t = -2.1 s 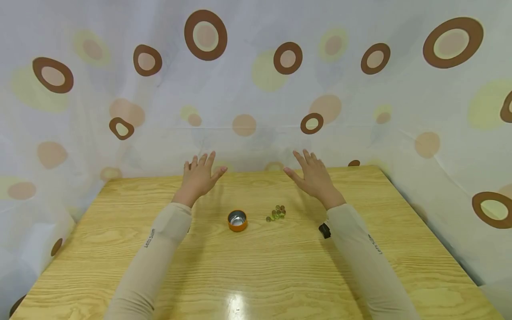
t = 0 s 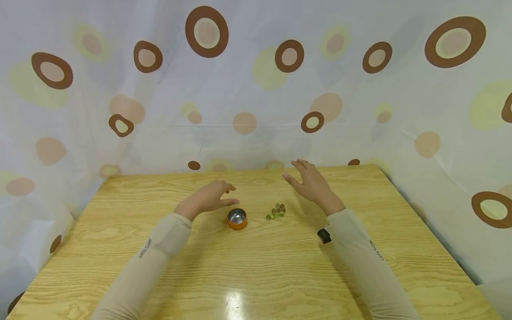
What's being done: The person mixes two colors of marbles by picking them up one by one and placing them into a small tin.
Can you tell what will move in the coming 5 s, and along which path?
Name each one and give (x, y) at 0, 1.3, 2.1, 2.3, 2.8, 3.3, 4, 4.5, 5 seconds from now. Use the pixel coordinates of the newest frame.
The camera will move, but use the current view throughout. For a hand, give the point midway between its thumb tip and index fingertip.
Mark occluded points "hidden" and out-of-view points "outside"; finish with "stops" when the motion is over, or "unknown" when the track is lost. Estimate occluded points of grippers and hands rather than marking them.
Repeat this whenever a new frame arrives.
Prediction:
left hand: (243, 195) (245, 213) stops

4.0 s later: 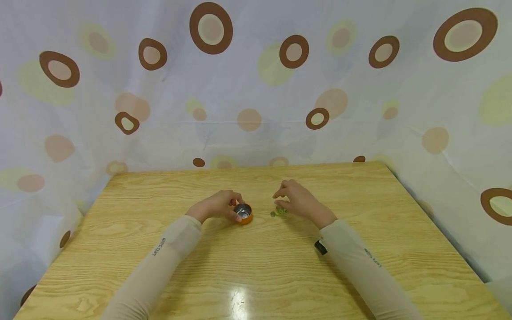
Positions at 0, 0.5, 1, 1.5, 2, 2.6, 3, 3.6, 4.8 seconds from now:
brownish glass marble: (273, 213) (273, 213) (273, 213) (272, 213) (272, 212) (270, 206) (264, 202) (256, 201) (244, 206)
right hand: (280, 200) (278, 206) (277, 210) (277, 213) (276, 213) (274, 205) (269, 201) (262, 200) (249, 205)

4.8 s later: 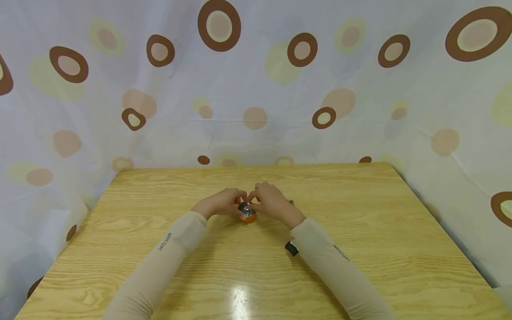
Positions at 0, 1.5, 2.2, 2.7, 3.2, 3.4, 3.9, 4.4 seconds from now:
right hand: (254, 204) (271, 196) (283, 201) (285, 206) (285, 208) stops

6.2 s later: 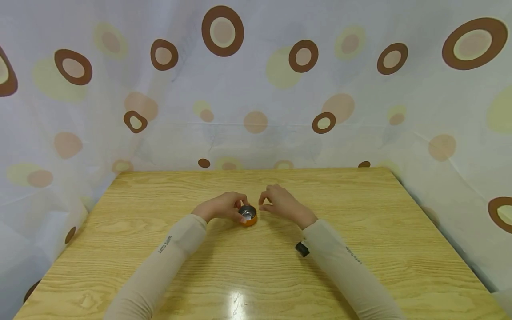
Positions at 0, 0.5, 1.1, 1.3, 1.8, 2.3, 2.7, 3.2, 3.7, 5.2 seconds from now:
green glass marble: (260, 206) (254, 208) (250, 209) (250, 210) hidden hidden hidden hidden hidden hidden
right hand: (265, 206) (259, 207) (255, 209) (256, 209) (262, 204) (271, 200) (280, 198) (285, 198) stops

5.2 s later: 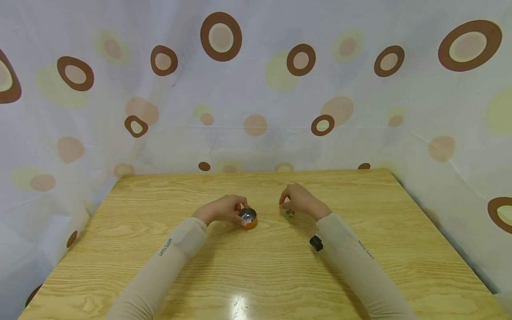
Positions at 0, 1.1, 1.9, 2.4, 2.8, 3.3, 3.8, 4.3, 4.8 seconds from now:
green glass marble: (281, 205) (259, 208) (254, 208) (251, 211) (250, 212) hidden hidden hidden hidden
right hand: (284, 204) (264, 206) (259, 208) (256, 210) (255, 210) (258, 209) (265, 202) (276, 198) (283, 198)

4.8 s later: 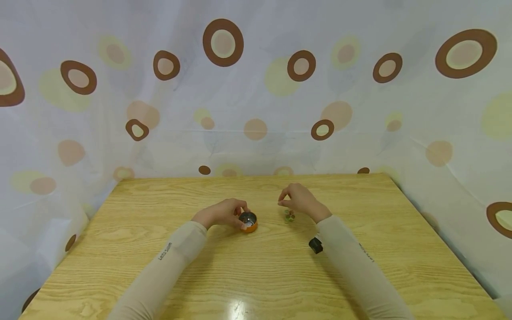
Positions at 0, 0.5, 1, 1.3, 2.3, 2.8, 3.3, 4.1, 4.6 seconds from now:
brownish glass marble: (288, 211) (288, 211) (288, 210) (288, 210) (285, 209) (281, 207) (276, 208) (259, 212) (254, 215)
right hand: (283, 202) (291, 206) (291, 208) (290, 208) (288, 209) (284, 206) (280, 208) (264, 211) (259, 214)

